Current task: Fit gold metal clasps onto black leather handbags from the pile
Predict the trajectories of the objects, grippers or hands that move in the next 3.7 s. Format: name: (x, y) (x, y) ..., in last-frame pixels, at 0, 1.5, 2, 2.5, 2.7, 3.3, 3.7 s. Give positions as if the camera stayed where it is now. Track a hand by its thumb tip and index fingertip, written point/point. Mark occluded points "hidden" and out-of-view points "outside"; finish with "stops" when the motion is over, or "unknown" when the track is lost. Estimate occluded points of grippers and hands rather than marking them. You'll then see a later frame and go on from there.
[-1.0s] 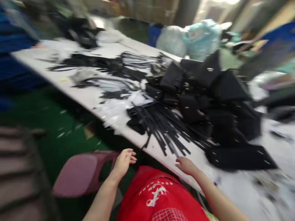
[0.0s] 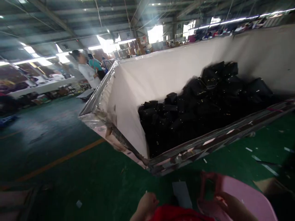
bunch of black leather handbags: hidden (168, 124) (165, 133) (164, 133) (165, 133) (173, 137) (171, 140)
left hand: (158, 203)/(156, 211) (166, 121)/(160, 116) (159, 120)/(155, 119) (158, 121)/(155, 121) (158, 122)/(156, 123) (159, 133)/(156, 134) (159, 134)/(156, 135)

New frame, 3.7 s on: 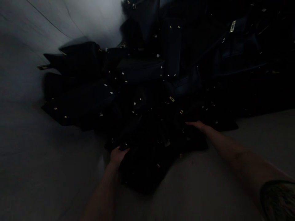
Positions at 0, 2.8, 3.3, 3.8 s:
bunch of black leather handbags: (154, 150) hidden hidden outside

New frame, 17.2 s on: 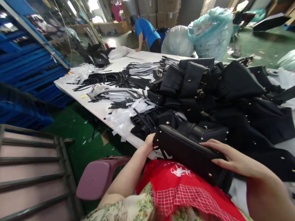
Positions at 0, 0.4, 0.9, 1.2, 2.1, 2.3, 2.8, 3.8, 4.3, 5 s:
black leather handbag with gold clasp: (191, 155) (201, 149) (214, 149) (216, 150) (208, 146) (208, 145) (207, 144) (210, 142) (209, 140) (255, 175)
right hand: (211, 162)/(200, 145) (202, 148)/(219, 128) (226, 136)/(236, 134) (224, 139)/(234, 138) (218, 139)/(226, 137) (216, 138)/(222, 138) (216, 138)/(222, 138) (221, 131)/(224, 135) (228, 132)/(226, 135) outside/(274, 147)

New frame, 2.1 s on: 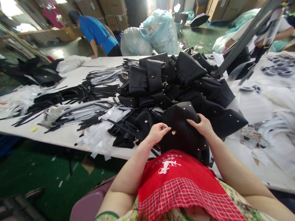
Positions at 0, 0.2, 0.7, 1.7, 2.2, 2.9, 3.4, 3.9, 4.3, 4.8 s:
black leather handbag with gold clasp: (183, 129) (183, 128) (182, 127) (185, 125) (183, 123) (214, 137) (225, 156) (208, 159) (202, 155) (200, 158)
left hand: (172, 129)/(169, 131) (171, 131)/(169, 129) (175, 133)/(173, 134) (158, 121)/(160, 122) (172, 118)/(170, 122) (195, 148)/(200, 147) (199, 158)/(197, 160) (186, 156)/(187, 158) (162, 146)/(167, 145) (175, 139)/(175, 143)
right hand: (188, 120)/(193, 116) (186, 120)/(191, 118) (186, 120)/(191, 118) (189, 112)/(193, 114) (193, 111)/(193, 114) (244, 127)/(218, 111) (211, 142)/(201, 123) (182, 138)/(177, 135) (182, 125)/(176, 118) (185, 136)/(178, 130)

